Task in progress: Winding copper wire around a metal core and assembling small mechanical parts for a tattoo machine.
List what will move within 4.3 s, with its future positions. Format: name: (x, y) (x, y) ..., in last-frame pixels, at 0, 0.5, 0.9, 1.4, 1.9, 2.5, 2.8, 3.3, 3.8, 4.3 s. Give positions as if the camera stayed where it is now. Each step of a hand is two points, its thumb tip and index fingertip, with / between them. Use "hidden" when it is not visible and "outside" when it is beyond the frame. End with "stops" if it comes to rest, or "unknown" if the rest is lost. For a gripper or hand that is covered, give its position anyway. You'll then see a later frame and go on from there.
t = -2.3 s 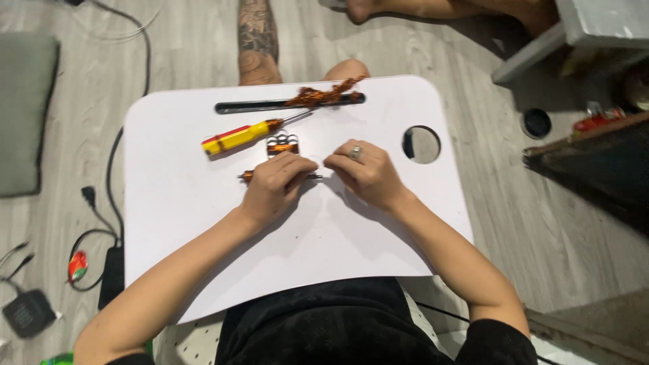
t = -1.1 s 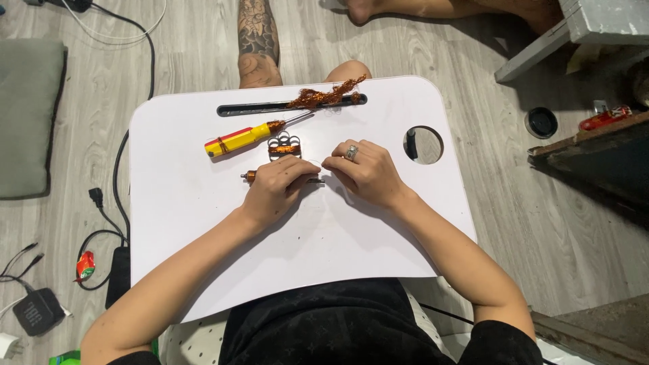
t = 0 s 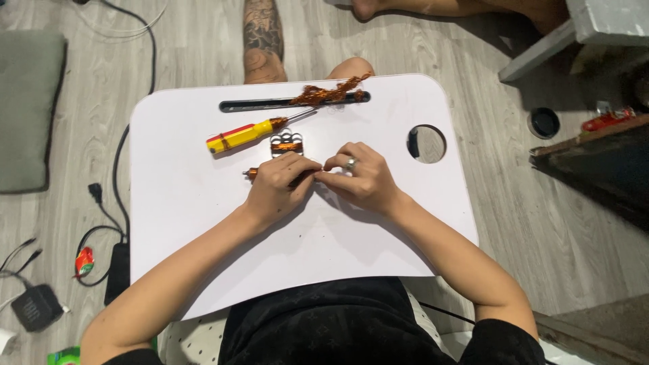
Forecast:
metal ring cluster with copper winding: (287, 145) (287, 145) (287, 145) (287, 145) (287, 145) (287, 145) (300, 140) (309, 137) stops
thin copper wire strand: hidden hidden (321, 179) (338, 145) (352, 144) (357, 150) (346, 158) (333, 157) (330, 164) (342, 194)
left hand: (315, 170)/(320, 168) (314, 171)/(318, 167) (314, 170)/(318, 166) (316, 171)/(319, 164) (314, 169)/(317, 167) (316, 181)/(316, 170) (294, 204)/(286, 167) (297, 178)/(290, 177) (287, 181)/(277, 161) (298, 173)/(303, 155)
right hand: (319, 172)/(319, 175) (316, 182)/(322, 183) (322, 183)/(324, 184) (355, 131)/(356, 127) (387, 120)/(389, 119) (392, 115)/(393, 118) (391, 115)/(395, 120) (369, 123)/(365, 123) (377, 123)/(374, 108) (380, 138)/(362, 121)

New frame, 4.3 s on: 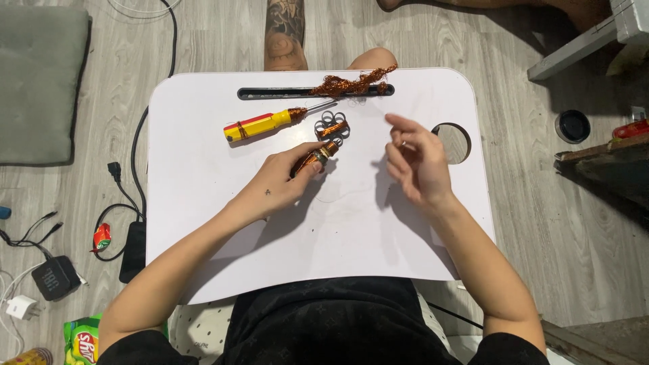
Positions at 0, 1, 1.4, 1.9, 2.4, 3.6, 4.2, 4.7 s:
copper-wound metal armature: (312, 161) (318, 162) (310, 164) (312, 164) (320, 185) (318, 186) (314, 180) (311, 172)
left hand: (316, 165)/(323, 147) (329, 164)/(330, 147) (325, 160)/(329, 152) (327, 165)/(329, 152) (337, 193)/(331, 159) (326, 191)/(327, 167) (332, 181)/(325, 160) (326, 175)/(323, 160)
right hand: (403, 133)/(386, 114) (347, 165)/(378, 168) (338, 172)/(361, 176) (335, 178)/(356, 174) (336, 192)/(334, 186) (334, 184)/(333, 181) (336, 181)/(335, 181) (338, 175)/(336, 178)

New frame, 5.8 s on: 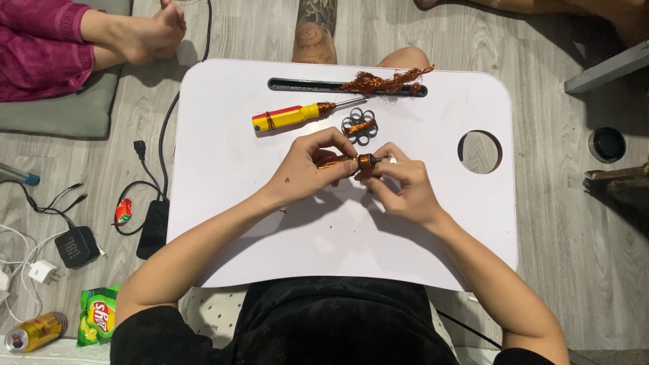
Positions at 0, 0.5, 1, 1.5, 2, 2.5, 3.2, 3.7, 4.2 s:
copper-wound metal armature: (338, 163) (342, 181) (341, 195) (336, 186) (338, 174) (340, 163) (343, 177) (345, 203) (347, 206)
left hand: (355, 167)/(354, 155) (358, 186)/(354, 171) (353, 203)/(354, 178) (350, 196)/(351, 188) (353, 176)/(354, 170) (356, 163)/(357, 156) (355, 179)/(359, 174) (362, 208)/(366, 189) (358, 210)/(367, 189)
right hand: (363, 179)/(359, 181) (359, 181)/(363, 178) (359, 181)/(373, 181) (357, 184)/(368, 186) (365, 179)/(367, 180) (370, 168)/(372, 170) (363, 184)/(365, 185) (359, 199)/(367, 196) (358, 186)/(377, 185)

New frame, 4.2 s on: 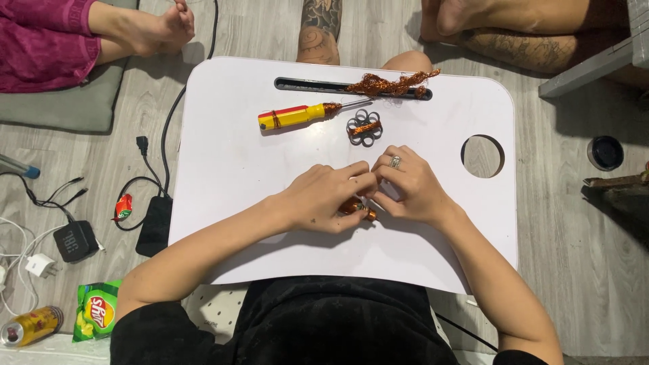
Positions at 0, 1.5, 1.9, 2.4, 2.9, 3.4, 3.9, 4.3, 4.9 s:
copper-wound metal armature: (350, 207) (346, 186) (347, 183) (350, 183) (350, 183) (351, 183) (350, 183) (343, 179) (361, 191)
left hand: (360, 211)/(370, 190) (357, 197)/(358, 178) (357, 194)/(358, 182) (355, 193)/(361, 180) (356, 193)/(361, 180) (357, 193)/(360, 179) (356, 192)/(359, 179) (358, 189)/(357, 178) (366, 191)/(377, 197)
right hand: (361, 187)/(380, 186) (360, 179)/(375, 182) (359, 181)/(374, 184) (358, 184)/(374, 188) (361, 183)/(375, 187) (362, 183)/(375, 187) (362, 183)/(376, 187) (362, 185)/(369, 185) (391, 177)/(390, 183)

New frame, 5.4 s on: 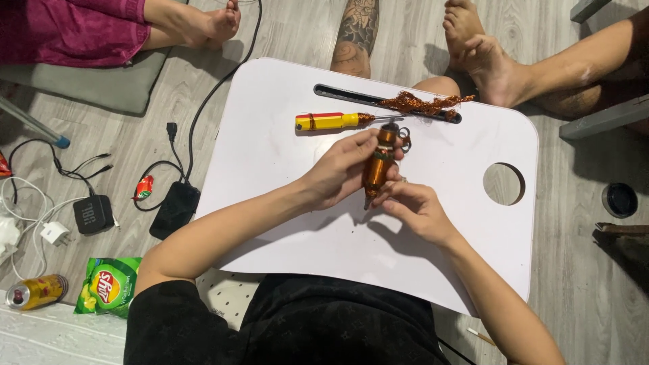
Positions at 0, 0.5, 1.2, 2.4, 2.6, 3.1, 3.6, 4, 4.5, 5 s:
copper-wound metal armature: (379, 165) (360, 144) (372, 179) (355, 137) (352, 133) (353, 131) (352, 129) (349, 126) (339, 113) (334, 109)
thin copper wire strand: hidden hidden hidden hidden hidden hidden (394, 173) (366, 185) (382, 187) (368, 185)
left hand: (374, 136)/(398, 140) (344, 120)/(364, 114) (354, 176)/(382, 168) (334, 118)/(352, 110) (333, 113)/(353, 105) (333, 110)/(352, 102) (333, 109)/(353, 102) (329, 105)/(347, 98) (317, 93)/(333, 84) (312, 89)/(326, 83)
right hand: (385, 207)/(377, 205) (390, 195)/(380, 180) (387, 194)/(383, 164) (388, 211)/(394, 192) (422, 188)/(426, 173) (375, 215)/(376, 175) (455, 180)/(458, 164) (368, 209)/(367, 200) (406, 196)/(401, 203) (380, 221)/(379, 220)

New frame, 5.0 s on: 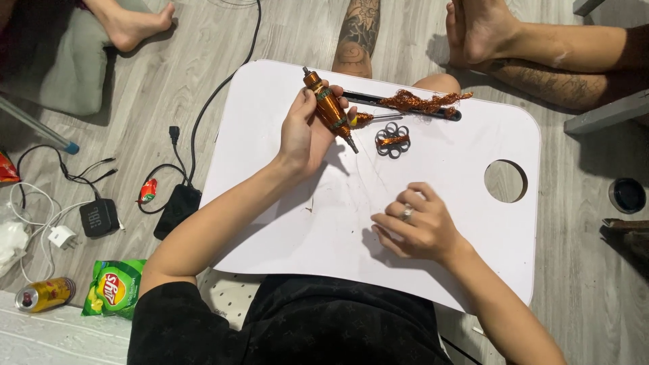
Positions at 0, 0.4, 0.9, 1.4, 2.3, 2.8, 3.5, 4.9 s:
copper-wound metal armature: (330, 108) (327, 107) (334, 113) (347, 130) (344, 124) (334, 117) (348, 130) (345, 127)
thin copper wire strand: (365, 185) (379, 182) (375, 184) hidden hidden hidden hidden (394, 177)
left hand: (307, 89)/(322, 82) (303, 86)/(321, 79) (313, 94)/(329, 87) (327, 109)/(343, 102) (321, 104)/(338, 97) (312, 99)/(327, 92) (328, 108)/(344, 100) (325, 107)/(342, 99)
right hand: (377, 220)/(377, 219) (402, 197)/(417, 198) (390, 197)/(392, 181) (377, 189)/(374, 176) (397, 178)/(388, 178) (419, 191)/(410, 193) (408, 194)/(404, 178) (416, 193)/(404, 161)

